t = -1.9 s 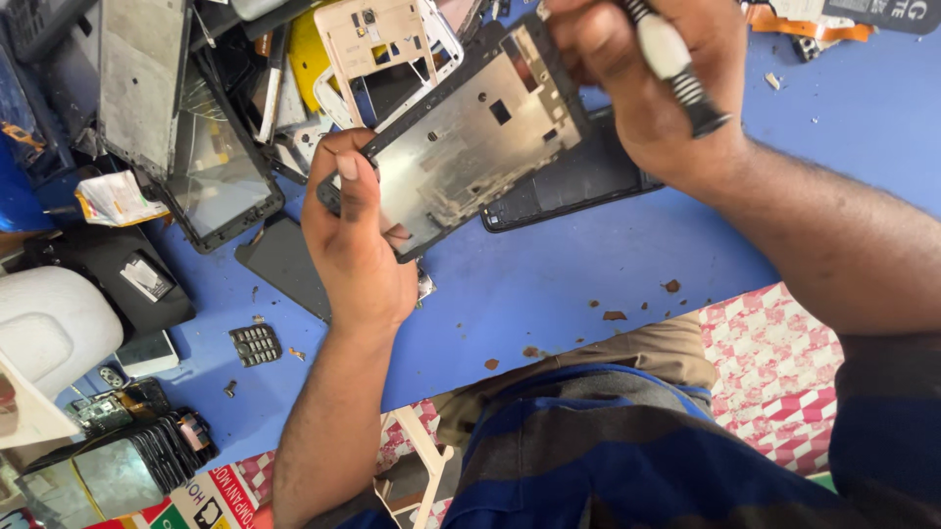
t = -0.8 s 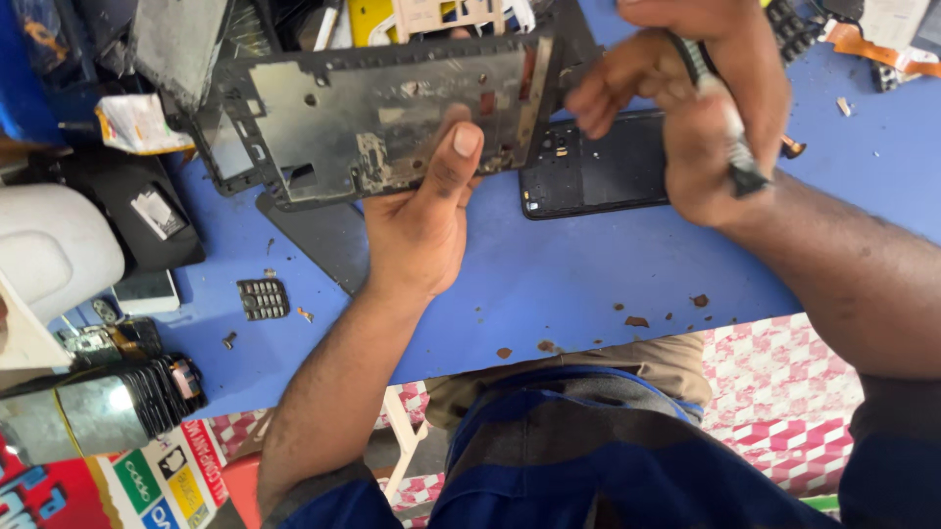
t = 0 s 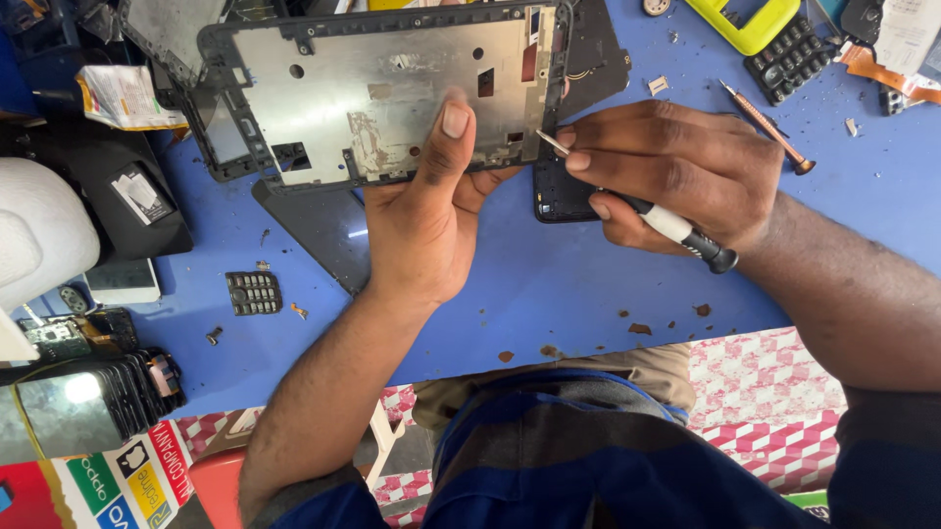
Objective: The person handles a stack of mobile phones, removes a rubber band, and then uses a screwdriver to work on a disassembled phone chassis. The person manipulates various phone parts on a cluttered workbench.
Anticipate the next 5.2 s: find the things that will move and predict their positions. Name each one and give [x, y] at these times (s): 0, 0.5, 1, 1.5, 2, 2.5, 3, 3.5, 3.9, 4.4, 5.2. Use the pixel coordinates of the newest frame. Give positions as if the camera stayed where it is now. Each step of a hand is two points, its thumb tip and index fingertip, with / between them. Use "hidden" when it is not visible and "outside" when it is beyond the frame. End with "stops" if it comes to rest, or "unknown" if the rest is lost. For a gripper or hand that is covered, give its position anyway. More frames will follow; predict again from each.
black-rimmed metal phone chassis: [388, 96] [394, 96] [390, 99] [379, 127] [389, 109] [411, 101] [396, 106] [380, 118] [378, 116] [415, 130] [395, 141]
black and white screwdriver: [644, 209] [646, 209] [643, 209] [647, 220] [639, 230] [646, 230] [637, 223] [638, 221] [639, 211] [654, 217] [653, 222]
left hand: [451, 121]/[468, 98] [451, 124]/[471, 100] [456, 127]/[474, 105] [466, 152]/[479, 125] [469, 145]/[489, 114] [471, 129]/[487, 101] [468, 129]/[481, 105] [468, 146]/[474, 136] [491, 150]/[491, 130] [507, 163]/[514, 143] [492, 172]/[500, 142]
right hand: [584, 188]/[583, 159] [583, 189]/[579, 169] [580, 195]/[576, 170] [576, 204]/[574, 168] [573, 210]/[576, 173] [582, 211]/[583, 185] [578, 191]/[573, 168] [567, 201]/[570, 164] [569, 189]/[570, 161] [589, 171]/[587, 157] [584, 192]/[580, 170]

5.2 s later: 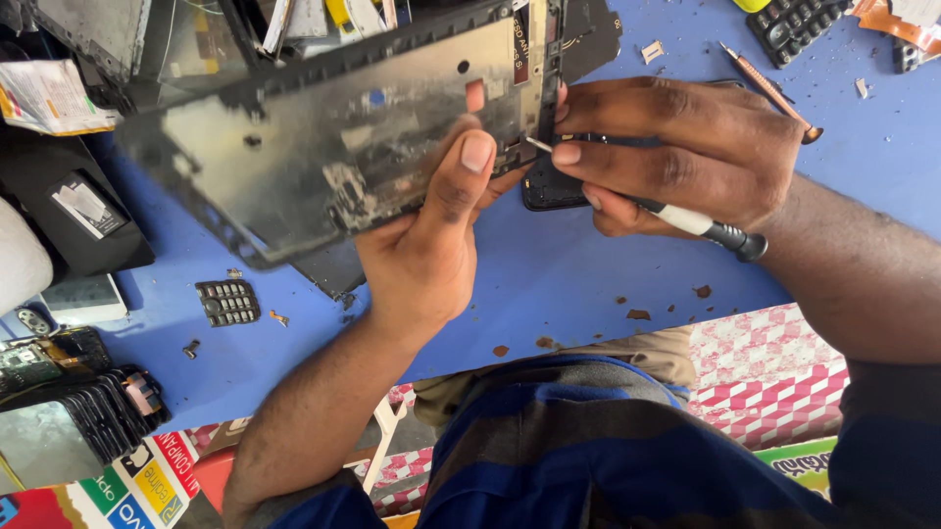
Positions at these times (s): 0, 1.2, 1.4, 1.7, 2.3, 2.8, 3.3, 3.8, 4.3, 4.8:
black-rimmed metal phone chassis: [360, 129] [369, 114] [366, 122] [369, 126] [375, 116] [372, 130] [380, 118] [381, 104] [388, 94] [389, 94]
black and white screwdriver: [650, 206] [657, 214] [660, 214] [663, 210] [665, 209] [666, 209] [665, 202] [669, 200] [672, 203] [676, 195]
left hand: [471, 158]/[479, 123] [471, 155]/[483, 120] [472, 157]/[483, 119] [473, 159]/[487, 111] [470, 146]/[492, 101] [472, 149]/[496, 105] [472, 146]/[486, 102] [470, 136]/[480, 90] stops
right hand: [574, 175]/[568, 152] [578, 202]/[576, 167] [583, 196]/[579, 168] [583, 195]/[579, 167] [585, 196]/[584, 168] [583, 182]/[579, 159] [584, 168]/[583, 151] [587, 179]/[586, 153] [591, 185]/[588, 162] [598, 175]/[593, 152]

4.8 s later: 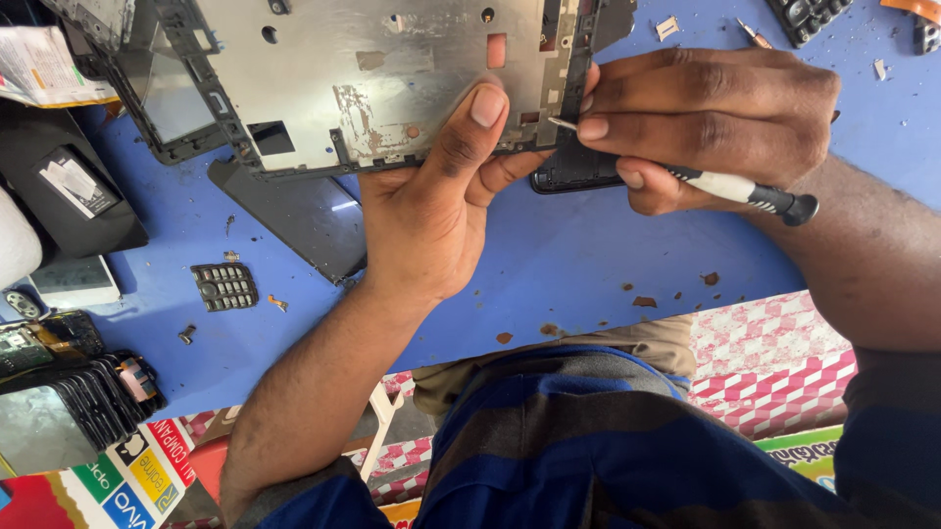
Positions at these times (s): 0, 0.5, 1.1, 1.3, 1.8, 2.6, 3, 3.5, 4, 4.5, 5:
black-rimmed metal phone chassis: [391, 68] [393, 79] [386, 81] [385, 88] [387, 88] [396, 74] [399, 76] [401, 75] [403, 74] stops
black and white screwdriver: [688, 175] [696, 162] [690, 169] [689, 170] [690, 169] [700, 181] [701, 176] [702, 166] [710, 160] [716, 163] [718, 156]
left hand: [481, 113]/[492, 66] [481, 119]/[497, 87] [480, 120]/[496, 87] [480, 120]/[493, 80] [481, 121]/[491, 79] [483, 119]/[493, 76] [484, 121]/[500, 88] [483, 120]/[500, 91] [485, 120]/[499, 92] [494, 118]/[508, 83] [493, 121]/[507, 88]
right hand: [607, 155]/[603, 130] [612, 143]/[609, 120] [602, 153]/[598, 125] [602, 147]/[595, 124] [607, 136]/[600, 122] [617, 171]/[606, 132] [620, 166]/[608, 128] [628, 167]/[612, 125] [623, 151]/[609, 121] [637, 161]/[619, 126] [646, 154]/[619, 127]

